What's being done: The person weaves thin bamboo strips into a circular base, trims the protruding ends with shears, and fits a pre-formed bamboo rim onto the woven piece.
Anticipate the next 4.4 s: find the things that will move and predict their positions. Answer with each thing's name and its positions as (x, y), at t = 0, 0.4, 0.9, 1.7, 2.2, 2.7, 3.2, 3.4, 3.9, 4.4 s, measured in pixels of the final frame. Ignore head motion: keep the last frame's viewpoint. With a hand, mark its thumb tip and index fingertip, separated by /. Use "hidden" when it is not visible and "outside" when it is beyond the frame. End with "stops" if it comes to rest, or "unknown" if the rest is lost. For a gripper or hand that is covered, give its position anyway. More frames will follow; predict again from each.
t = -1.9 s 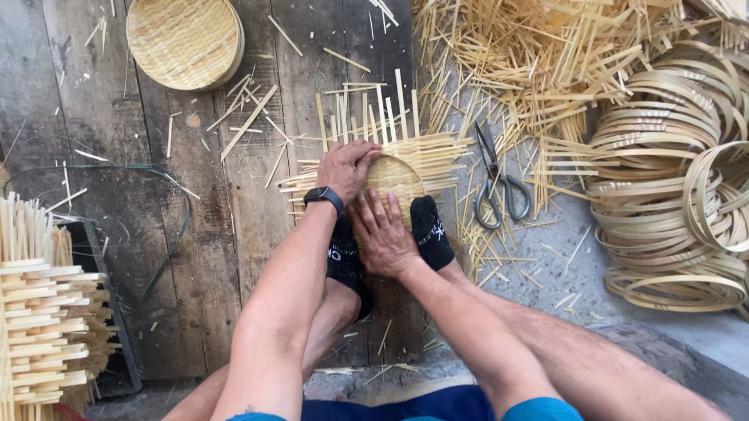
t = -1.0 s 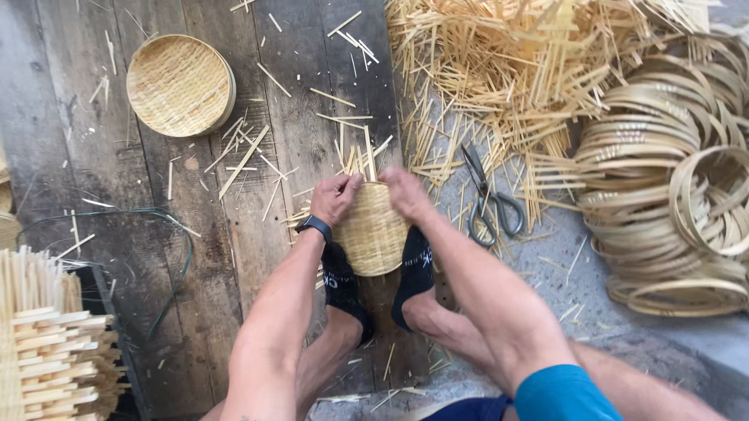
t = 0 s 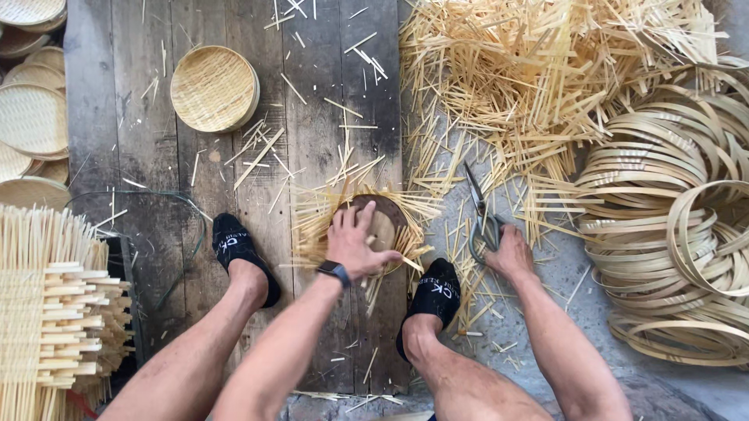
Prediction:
large metal shears: (482, 216) (475, 236) (456, 231) (444, 225) (441, 224) (449, 222) (450, 224) (448, 216) (444, 215) (434, 207)
round woven bamboo tray: (367, 232) (368, 212) (368, 216) (372, 218) (379, 221) stops
round wooden mold: (370, 229) (369, 210) (369, 215) (372, 217) (379, 220) stops
left hand: (394, 257)/(369, 203) (393, 237)/(379, 189) (397, 236)/(363, 194) (388, 251)/(387, 205) (381, 255)/(386, 205) (395, 251)/(386, 198) (396, 252)/(391, 199) (395, 255)/(394, 200) (399, 234)/(382, 207) (388, 247)/(396, 220)
right hand: (488, 251)/(503, 230) (459, 259)/(477, 264) (451, 248)/(470, 225) (449, 222)/(462, 217) (447, 227)/(463, 225) (460, 228)/(469, 221) (464, 226)/(473, 226) (449, 226)/(469, 209) (439, 219)/(463, 200) (444, 204)/(460, 202)

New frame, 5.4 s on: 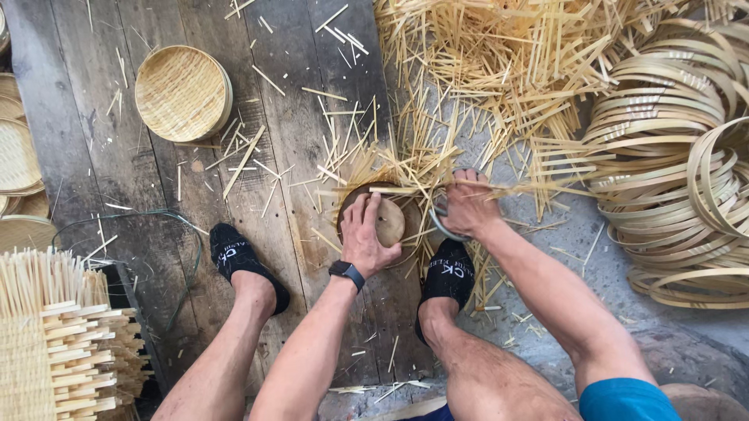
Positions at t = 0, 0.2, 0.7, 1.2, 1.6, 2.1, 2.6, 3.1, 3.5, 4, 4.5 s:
large metal shears: (438, 205) (444, 199) (443, 200) (448, 206) (449, 202) (446, 192) (467, 171) stops
round woven bamboo tray: (379, 225) (370, 220) (370, 222) (367, 224) (372, 224) (376, 228) (391, 232) (390, 230) (389, 234) (383, 221) (393, 217)
round wooden mold: (379, 223) (373, 219) (374, 222) (371, 224) (375, 225) (379, 230) (390, 239) (389, 235) (390, 235) (383, 222) (405, 228)
left hand: (396, 246)/(375, 192) (404, 236)/(359, 188) (399, 243)/(383, 190) (404, 242)/(381, 191) (391, 257)/(402, 211) (390, 266)/(410, 223) (382, 191)/(372, 190) (345, 196)/(343, 188) (351, 228)/(346, 223) (372, 255)/(373, 253) (386, 249)/(376, 222)
right hand: (447, 202)/(457, 191) (462, 201)/(471, 195) (462, 200)/(468, 189) (457, 210)/(469, 198) (456, 202)/(471, 193) (454, 198)/(473, 196) (419, 218)/(423, 206) (420, 222)/(430, 211) (425, 229)/(428, 231) (415, 237)/(415, 243) (400, 232)/(414, 210)

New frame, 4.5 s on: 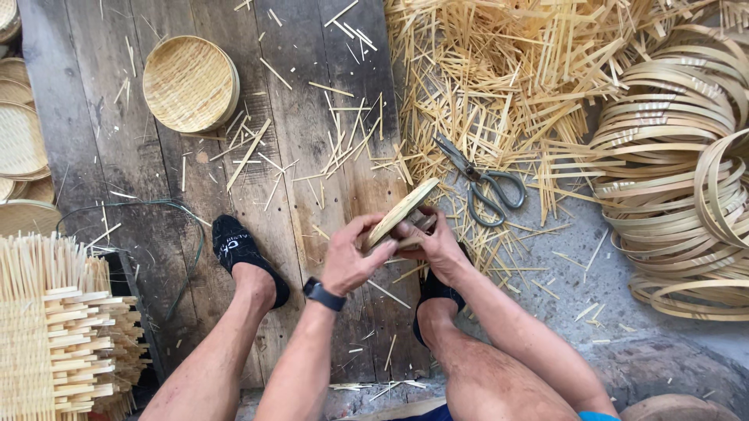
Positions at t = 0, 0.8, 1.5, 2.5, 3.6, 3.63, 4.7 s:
round woven bamboo tray: (400, 213) (352, 207) (185, 75) (191, 74) stops
round wooden mold: (411, 226) (498, 213) (495, 211) (394, 190) (334, 231) (334, 231) hidden
woven bamboo mat with loose ends: (29, 346) (29, 346) (29, 346) outside (99, 227) (162, 208) (367, 209)
left hand: (390, 245)/(382, 218) (394, 222)/(369, 192) (217, 128)/(221, 110) (81, 283)/(69, 245) (187, 260)/(193, 255) (234, 266)/(240, 258) (358, 240)/(326, 218)
right hand: (405, 229)/(420, 209) (483, 230)/(519, 193) (496, 225)/(535, 195) (432, 185)/(422, 175) (436, 210)/(401, 219) (443, 211)/(404, 220) (398, 240)/(413, 208)

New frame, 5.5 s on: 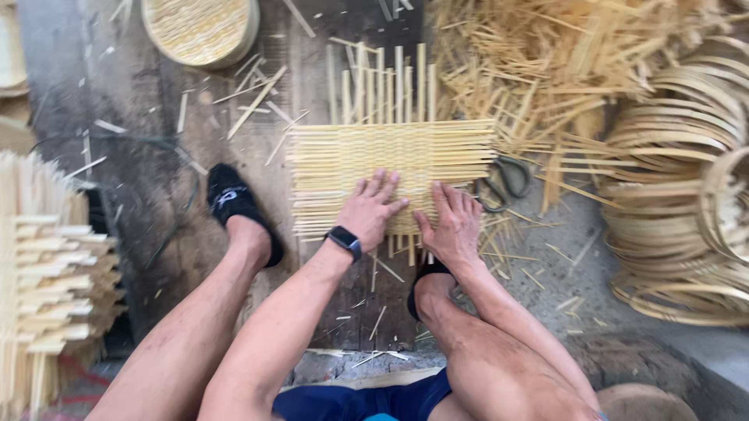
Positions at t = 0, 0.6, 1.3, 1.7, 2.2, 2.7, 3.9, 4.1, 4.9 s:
woven bamboo mat with loose ends: (386, 173) (401, 158) (419, 164) (398, 179) stops
bamboo rim hoop: hidden outside outside (518, 183) (480, 288) (474, 272) (404, 171) (398, 173) (396, 167)
left hand: (379, 219)/(405, 199) (400, 210)/(414, 170) (413, 202)/(411, 163) (431, 146)/(450, 139) (426, 164)/(447, 219) (429, 164)/(445, 218) (352, 162)/(349, 157) (354, 170)/(352, 161) (350, 164)/(344, 160)
right hand: (415, 215)/(433, 184) (729, 227)/(744, 228) outside (610, 226)/(585, 209) (459, 228)/(457, 212) (446, 214)/(452, 195) (448, 160)/(454, 151) (443, 164)/(447, 154) (444, 160)/(448, 155)

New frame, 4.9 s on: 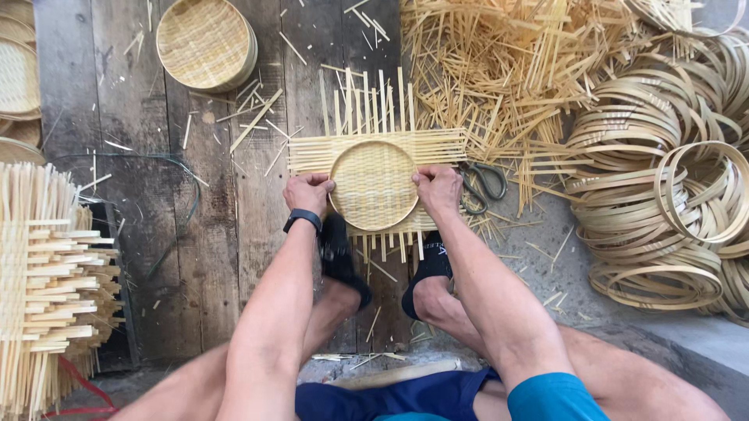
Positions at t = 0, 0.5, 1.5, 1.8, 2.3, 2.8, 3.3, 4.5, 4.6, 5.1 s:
large metal shears: (477, 182) (477, 182) (477, 182) (477, 182) (477, 182) (477, 182) (477, 182) (477, 208) (482, 224) (466, 217)
woven bamboo mat with loose ends: (374, 181) (374, 181) (371, 155) (370, 153) (377, 154) (372, 173) (374, 169) (357, 169) (357, 169) (362, 177)
left hand: (330, 184)/(325, 180) (330, 181)/(324, 178) (376, 136)/(374, 131) (373, 134)/(372, 130) (375, 134)/(378, 131) (374, 135)/(373, 140) (389, 157)/(381, 126) (425, 201)/(437, 189) (418, 192)/(431, 177) (383, 205)/(381, 151)
right hand: (417, 176)/(420, 172) (417, 178)/(420, 171) (356, 219)/(350, 181) (352, 218)/(348, 181) (358, 221)/(353, 181) (385, 138)/(386, 156) (526, 128)/(543, 148) (478, 238)/(488, 230) (472, 249)/(488, 244) (462, 233)/(474, 231)

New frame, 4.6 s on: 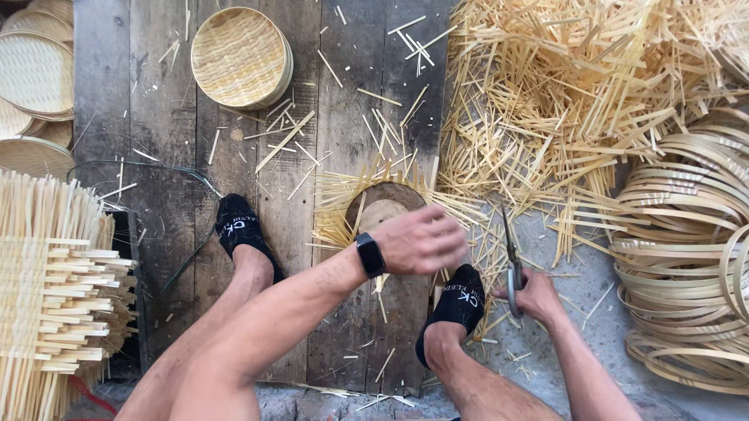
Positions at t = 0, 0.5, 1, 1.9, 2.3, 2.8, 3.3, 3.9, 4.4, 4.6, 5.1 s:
large metal shears: (513, 267) (496, 257) (500, 257) (465, 224) (523, 217) (528, 222) (528, 222) (508, 257) (464, 222) (467, 218) (473, 217)
round wooden mold: (385, 216) (389, 215) (400, 219) (405, 221) (411, 220) (415, 228) (415, 233) (402, 207) stops
woven bamboo mat with loose ends: (384, 220) (389, 218) (399, 224) (405, 226) (408, 226) (413, 233) (413, 236) (398, 210) stops
left hand: (447, 251)/(464, 240) (408, 244)/(414, 189) (405, 239)/(436, 207) (418, 249)/(424, 200) (422, 228)/(413, 178) (416, 201)/(403, 186) (415, 194)/(399, 151) (423, 237)/(423, 196) (430, 235)/(412, 190) stops
right hand: (497, 293)/(516, 289) (488, 275)/(502, 273) (490, 272)/(512, 281) (472, 239)/(488, 227) (521, 231)/(541, 233) (438, 218)/(440, 215) (471, 227)/(486, 216) (504, 275)/(514, 270) (469, 232)/(489, 227) (476, 230)/(492, 221) (473, 226)/(499, 220)

